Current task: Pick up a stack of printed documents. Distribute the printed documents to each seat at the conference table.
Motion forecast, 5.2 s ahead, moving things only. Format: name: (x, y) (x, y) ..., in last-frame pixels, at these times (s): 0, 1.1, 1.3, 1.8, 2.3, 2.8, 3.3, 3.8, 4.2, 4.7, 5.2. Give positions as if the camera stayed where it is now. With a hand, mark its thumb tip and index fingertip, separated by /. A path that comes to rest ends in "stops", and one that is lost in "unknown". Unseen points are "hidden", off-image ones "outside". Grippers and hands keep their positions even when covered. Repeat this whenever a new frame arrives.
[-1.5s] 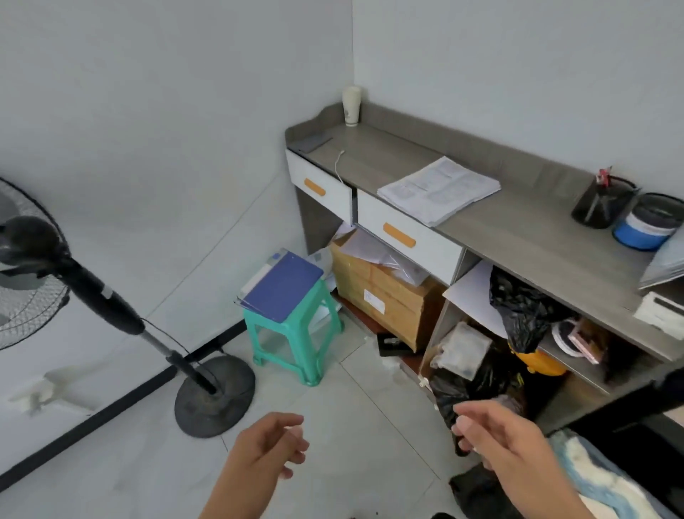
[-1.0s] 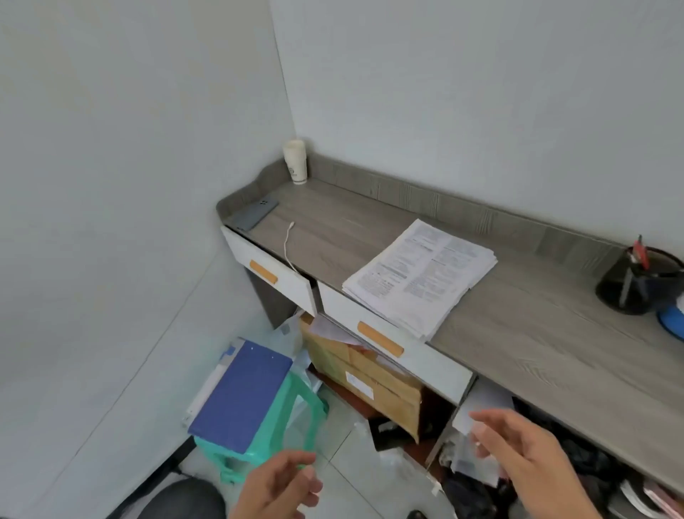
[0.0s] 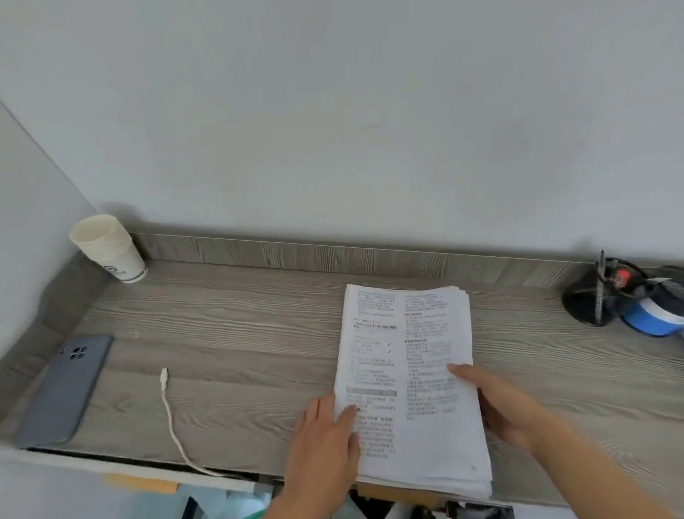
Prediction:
stack of printed documents: (409, 385) (411, 337) (393, 354) outside hidden hidden hidden hidden hidden hidden hidden
left hand: (357, 431)/(357, 407) (378, 339)/(378, 317) (337, 327)/(334, 305) outside unknown
right hand: (445, 370)/(434, 375) (446, 350)/(433, 334) (435, 351)/(418, 339) (371, 495)/(349, 494) outside unknown

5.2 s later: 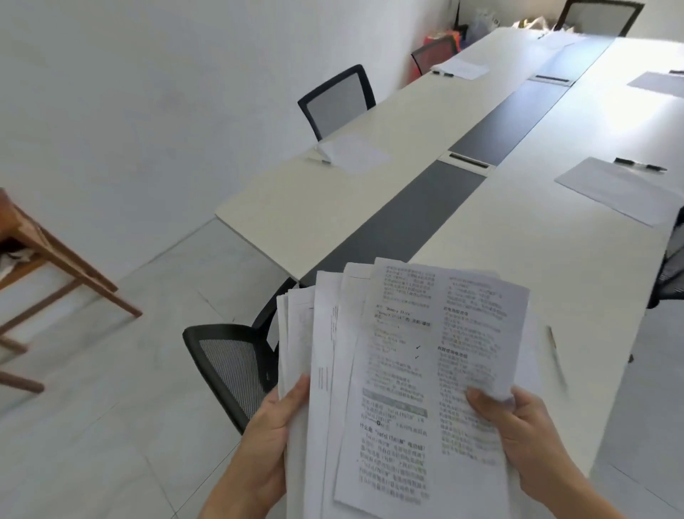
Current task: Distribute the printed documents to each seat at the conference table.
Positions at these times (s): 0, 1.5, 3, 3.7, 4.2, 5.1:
stack of printed documents: (401, 396) (283, 299) outside outside outside outside
left hand: (315, 380)/(334, 375) (249, 295)/(254, 283) outside outside outside outside
right hand: (470, 395)/(461, 392) (398, 282)/(412, 284) outside outside outside outside

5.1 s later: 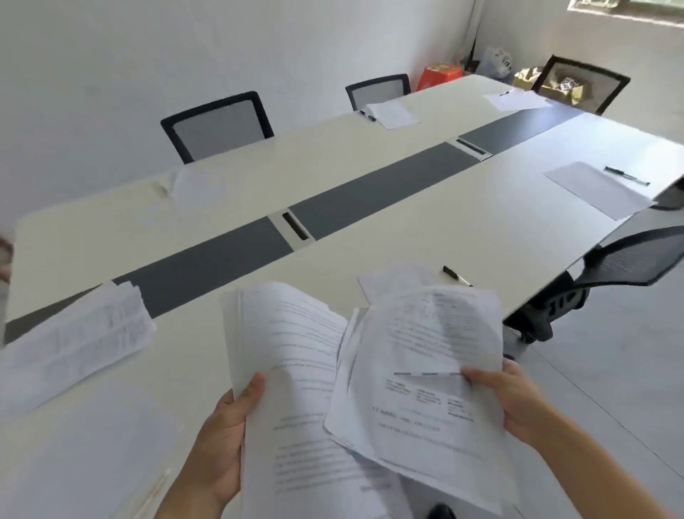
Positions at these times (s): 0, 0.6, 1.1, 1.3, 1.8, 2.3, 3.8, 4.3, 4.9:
stack of printed documents: (299, 407) (264, 415) (289, 372) (341, 362) (595, 367) outside outside outside (626, 169)
document set with gray diagram: (425, 391) (354, 350) (347, 335) stops
document set with English text: hidden hidden hidden hidden hidden hidden hidden outside (656, 125)
left hand: (263, 376)/(284, 371) (204, 426)/(228, 406) (258, 363)/(282, 361) (319, 338)/(330, 341) (524, 330)/(537, 332) outside outside (683, 135)/(672, 148) (617, 154)/(600, 161)
right hand: (461, 371)/(453, 362) (380, 332)/(379, 333) (382, 318)/(391, 305) (389, 339)/(370, 363) (650, 380)/(628, 373) outside outside outside (627, 158)/(614, 159)

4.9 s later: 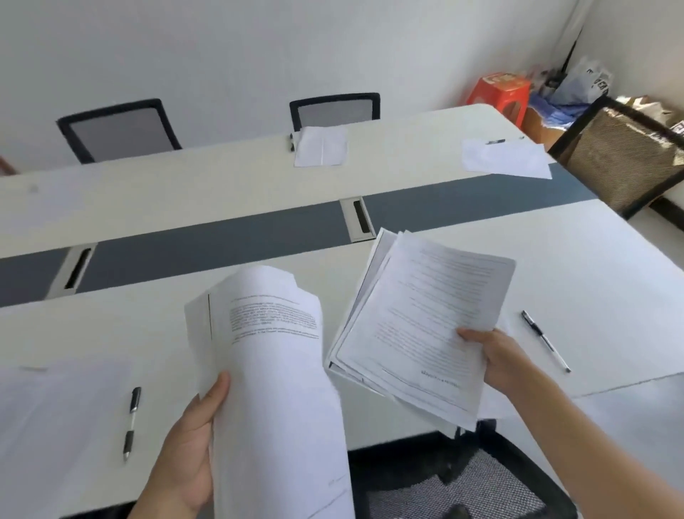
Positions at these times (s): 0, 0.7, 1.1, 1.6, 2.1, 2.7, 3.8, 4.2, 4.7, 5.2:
stack of printed documents: (276, 398) (316, 385) (482, 409) outside outside outside outside outside outside outside
document set with English text: (425, 324) (398, 337) stops
left hand: (230, 375)/(254, 363) (297, 365)/(314, 365) (420, 364)/(433, 368) outside outside outside outside outside outside outside
right hand: (454, 338)/(453, 327) (389, 368)/(377, 370) (546, 435)/(516, 434) outside outside outside outside outside outside (610, 141)/(599, 147)

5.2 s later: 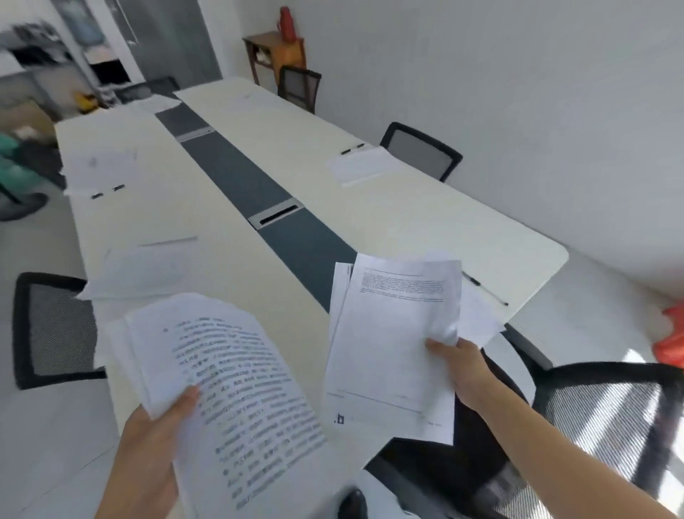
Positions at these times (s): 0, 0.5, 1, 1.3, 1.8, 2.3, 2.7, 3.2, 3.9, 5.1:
stack of printed documents: (235, 407) (246, 379) (439, 358) (673, 457) outside outside outside outside (594, 120) (481, 144)
document set with mostly blank top page: (395, 345) (357, 349) (357, 337) stops
left hand: (201, 389)/(213, 377) (226, 368)/(233, 358) (417, 333)/(428, 330) (628, 396)/(601, 394) outside outside outside outside (574, 105)/(571, 106) (484, 145)/(474, 146)
right hand: (425, 344)/(425, 344) (387, 347)/(392, 343) (477, 356)/(451, 366) outside outside outside outside outside (613, 129)/(599, 134) (437, 127)/(426, 130)

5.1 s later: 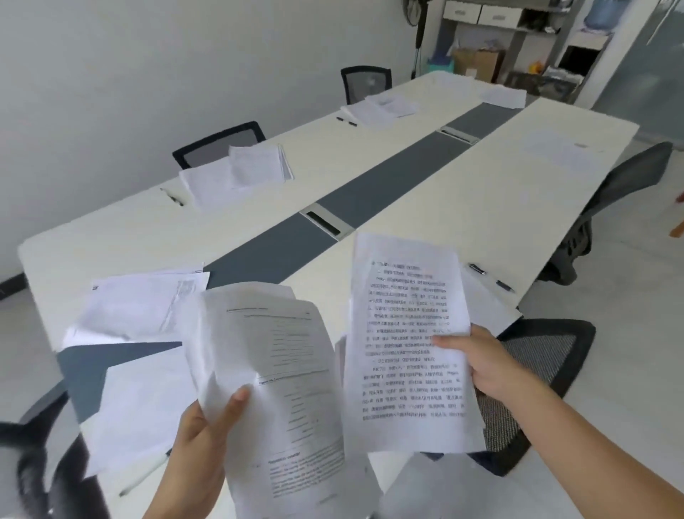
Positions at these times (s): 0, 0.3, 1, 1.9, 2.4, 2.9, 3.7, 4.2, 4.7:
stack of printed documents: (283, 401) (248, 423) (359, 350) outside outside outside outside (641, 121) (548, 173)
document set with dense Chinese text: (411, 342) (383, 360) (385, 321) stops
left hand: (248, 391)/(263, 377) (216, 423)/(226, 415) (336, 330)/(350, 325) outside outside outside outside (633, 119)/(625, 120) (619, 160)/(614, 162)
right hand: (429, 348)/(424, 330) (396, 352)/(395, 343) (410, 331)/(388, 345) outside outside outside outside (662, 121)/(657, 122) (570, 168)/(563, 172)

